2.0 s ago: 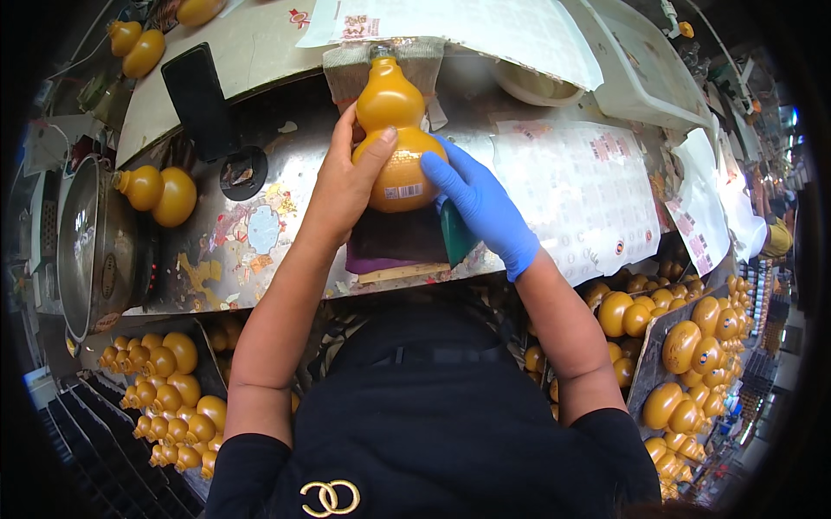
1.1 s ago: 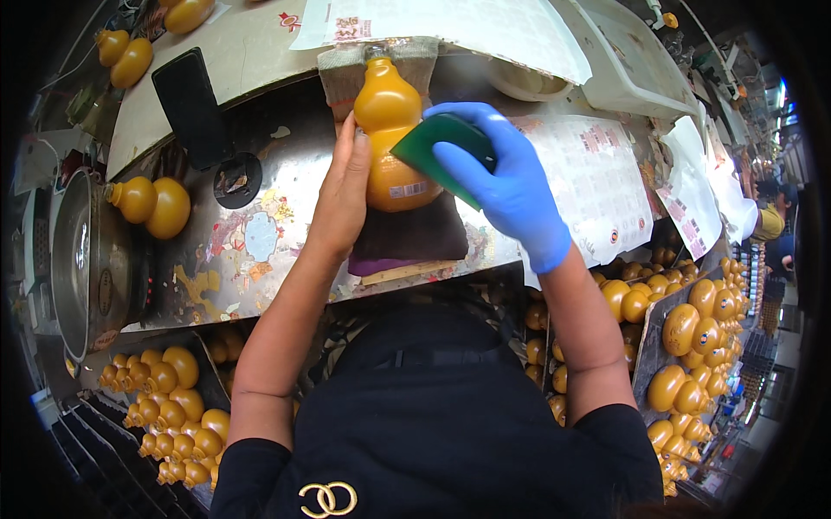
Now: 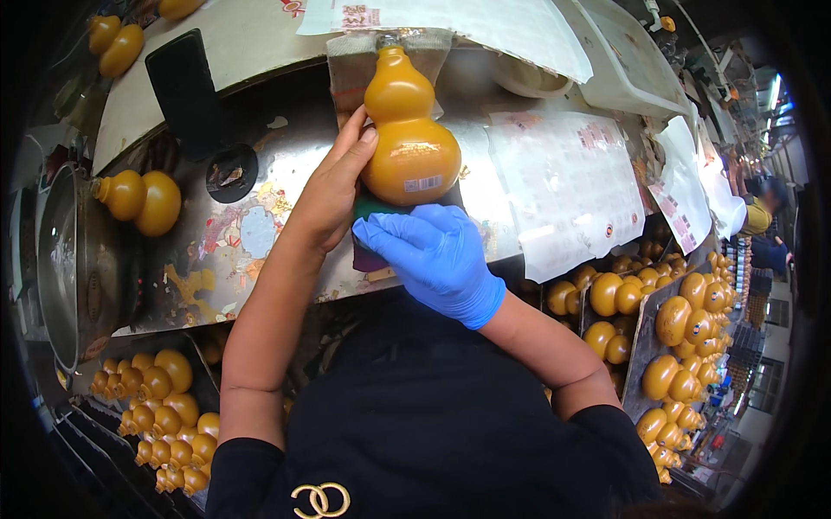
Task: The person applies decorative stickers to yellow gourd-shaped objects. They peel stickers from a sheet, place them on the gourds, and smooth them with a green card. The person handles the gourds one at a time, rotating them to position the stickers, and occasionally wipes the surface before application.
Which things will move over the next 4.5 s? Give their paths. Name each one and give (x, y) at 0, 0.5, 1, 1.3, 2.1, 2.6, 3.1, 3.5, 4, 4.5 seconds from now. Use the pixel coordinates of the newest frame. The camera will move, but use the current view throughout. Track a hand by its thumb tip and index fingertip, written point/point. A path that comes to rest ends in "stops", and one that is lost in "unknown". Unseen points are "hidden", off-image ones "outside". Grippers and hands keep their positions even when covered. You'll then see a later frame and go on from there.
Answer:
green scraper card: (374, 208) (414, 232) (462, 154) (467, 142) (424, 241) (547, 276) (580, 262) (578, 271) (575, 278) (574, 291)
round blue and orange sticker: (610, 230) (610, 230) (610, 230) (610, 230) (610, 230) (610, 230) (596, 230) (602, 243) (599, 247) (594, 247)
left hand: (373, 127)/(382, 108) (366, 131)/(362, 103) (389, 133)/(365, 104) (375, 135)/(368, 106) (402, 223)/(349, 133) (391, 188)/(376, 120) (399, 181)/(380, 118) stops
right hand: (387, 254)/(367, 228) (441, 239)/(440, 217) (468, 149)/(477, 124) (472, 140)/(477, 116) (455, 254)/(434, 237) (567, 221)/(555, 214) (600, 234)/(592, 237) (602, 246)/(595, 245) (604, 250)/(600, 247) (594, 253)/(598, 249)

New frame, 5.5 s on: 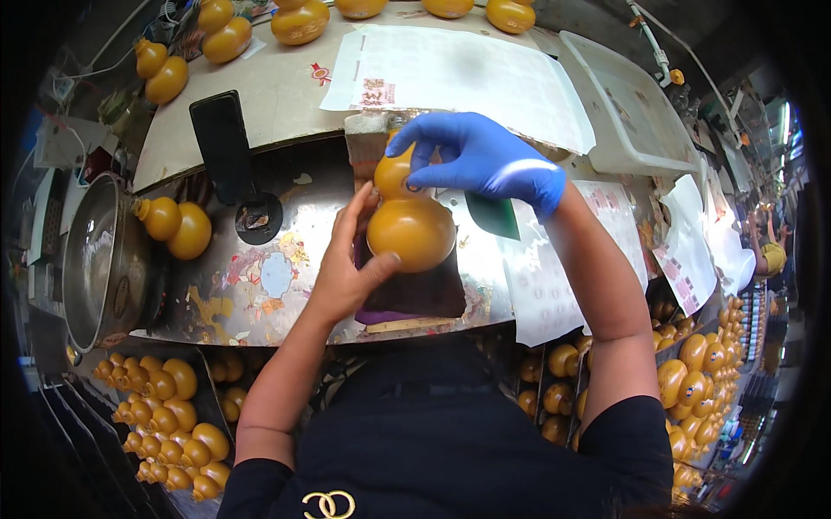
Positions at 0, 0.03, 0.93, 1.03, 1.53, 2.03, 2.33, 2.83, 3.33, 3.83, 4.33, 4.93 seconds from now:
green scraper card: (493, 215) (490, 210) (482, 210) (482, 238) (466, 235) (470, 244) (468, 246) (464, 248) (466, 249) (472, 249) (470, 246) (473, 241)
left hand: (412, 270)/(369, 183) (413, 266)/(368, 178) (384, 166)/(384, 155) (388, 164)/(388, 153) (385, 172)/(378, 158) (387, 165)/(385, 152) (392, 167)/(392, 157) (397, 166)/(395, 156) (395, 165)/(395, 156) (352, 166)/(312, 133) (257, 141)/(189, 130) (373, 183)/(358, 154)
right hand: (415, 180)/(400, 154) (410, 176)/(395, 152) (434, 123)/(438, 143) (428, 160)/(444, 176) (416, 156)/(433, 165) (421, 163)/(427, 182) (418, 168)/(421, 179) (414, 167)/(419, 177) (416, 167)/(418, 183) (430, 172)/(427, 175) (430, 169)/(424, 172) (442, 166)/(436, 180)

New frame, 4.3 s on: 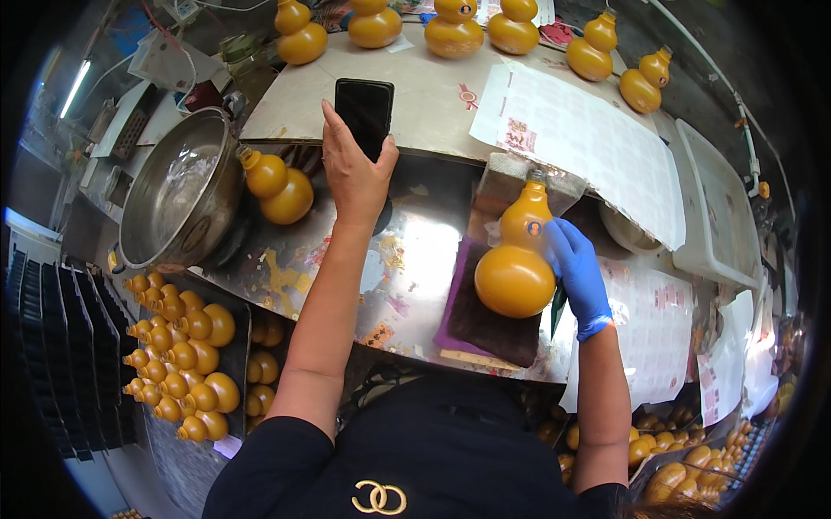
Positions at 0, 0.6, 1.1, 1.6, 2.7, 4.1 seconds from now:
left hand: (391, 139)/(326, 102) (495, 220)/(485, 187) (510, 220)/(510, 206) (518, 214)/(524, 206) (520, 213)/(524, 203) (523, 210)/(526, 210)

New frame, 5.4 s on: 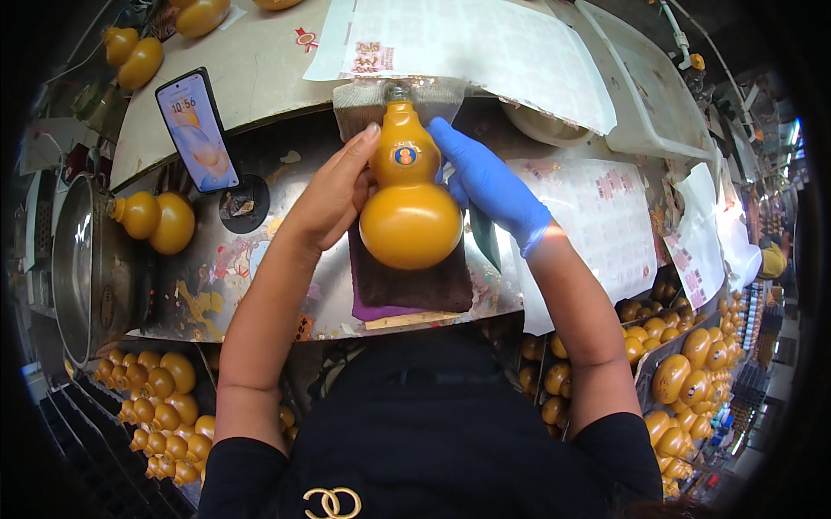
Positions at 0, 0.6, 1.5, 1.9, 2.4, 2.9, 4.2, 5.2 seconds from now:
yellow gourd-shaped bottle: (409, 189) (408, 191) (410, 188) (408, 190) (414, 189) (412, 183) (389, 183) (412, 196)
green scraper card: (484, 236) (478, 241) (406, 183) (408, 192) (420, 124) (414, 97) (547, 233) (563, 336)
round blue and orange sticker: (405, 156) (406, 157) (410, 149) (408, 149) (410, 152) (411, 145) (382, 141) (409, 156)
left hand: (378, 126)/(406, 132) (382, 136)/(406, 137) (376, 140)/(403, 128) (379, 128)/(413, 132) (419, 168)/(405, 133) (406, 141)/(403, 130) (327, 141)/(345, 122) (289, 220)/(287, 177)
right hand: (427, 136)/(420, 147) (425, 138)/(418, 142) (443, 203)/(422, 198) (439, 204)/(418, 199) (421, 121)/(421, 100) (417, 99)/(425, 75) (572, 211)/(550, 209) (574, 309)/(563, 305)

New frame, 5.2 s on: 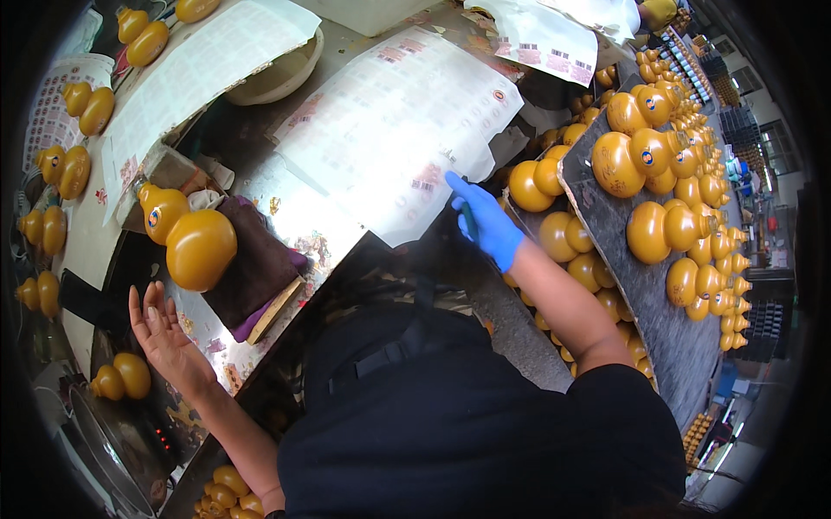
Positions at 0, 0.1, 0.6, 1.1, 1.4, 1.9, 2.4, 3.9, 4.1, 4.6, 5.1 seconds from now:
green scraper card: (467, 218) (456, 210) (485, 234) (459, 224) (487, 236) (349, 254) (266, 255) (282, 220) (262, 260) (231, 259) (263, 236)
clear sticker with red lettering: (427, 179) (427, 179) (427, 179) (432, 195) (446, 199) (202, 261) (155, 277) (177, 261) (170, 266) (176, 257) (180, 254)
left hand: (146, 312)/(135, 288) (152, 309)/(140, 285) (172, 313)/(157, 291) (179, 314)/(163, 295) (200, 301)/(172, 279) (232, 271)/(169, 246) (193, 264)/(166, 239) (185, 266)/(167, 241) (196, 258)/(169, 237) (188, 264)/(167, 239) (185, 265)/(170, 240)
right hand: (451, 187)/(444, 193) (440, 168)/(431, 170) (474, 195)/(473, 197) (452, 190)/(447, 193) (474, 190)/(477, 194) (289, 216)/(295, 210) (203, 243)/(204, 225) (251, 179)/(256, 217) (216, 248)/(249, 218) (231, 265)/(225, 233) (255, 229)/(261, 204)

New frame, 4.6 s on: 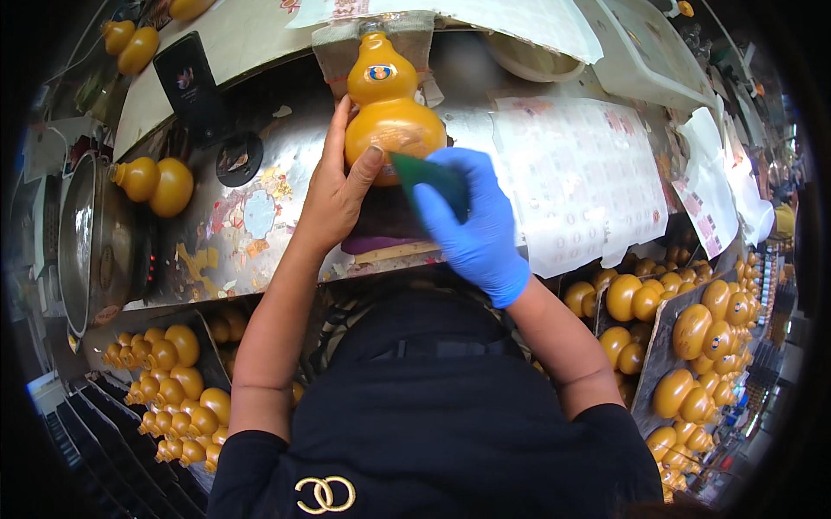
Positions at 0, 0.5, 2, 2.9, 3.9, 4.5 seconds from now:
green scraper card: (431, 182) (460, 182) (465, 209) (464, 220) (459, 209) (471, 131)
left hand: (380, 147)/(348, 99) (373, 144)/(348, 103) (380, 127)/(355, 99) (374, 144)/(352, 106) (345, 125)/(347, 103) (352, 132)/(358, 106)
right hand: (428, 187)/(445, 154) (461, 172)/(477, 155) (407, 130)/(422, 128) (423, 136)/(423, 125) (423, 125)/(423, 126) (468, 140)/(456, 118)

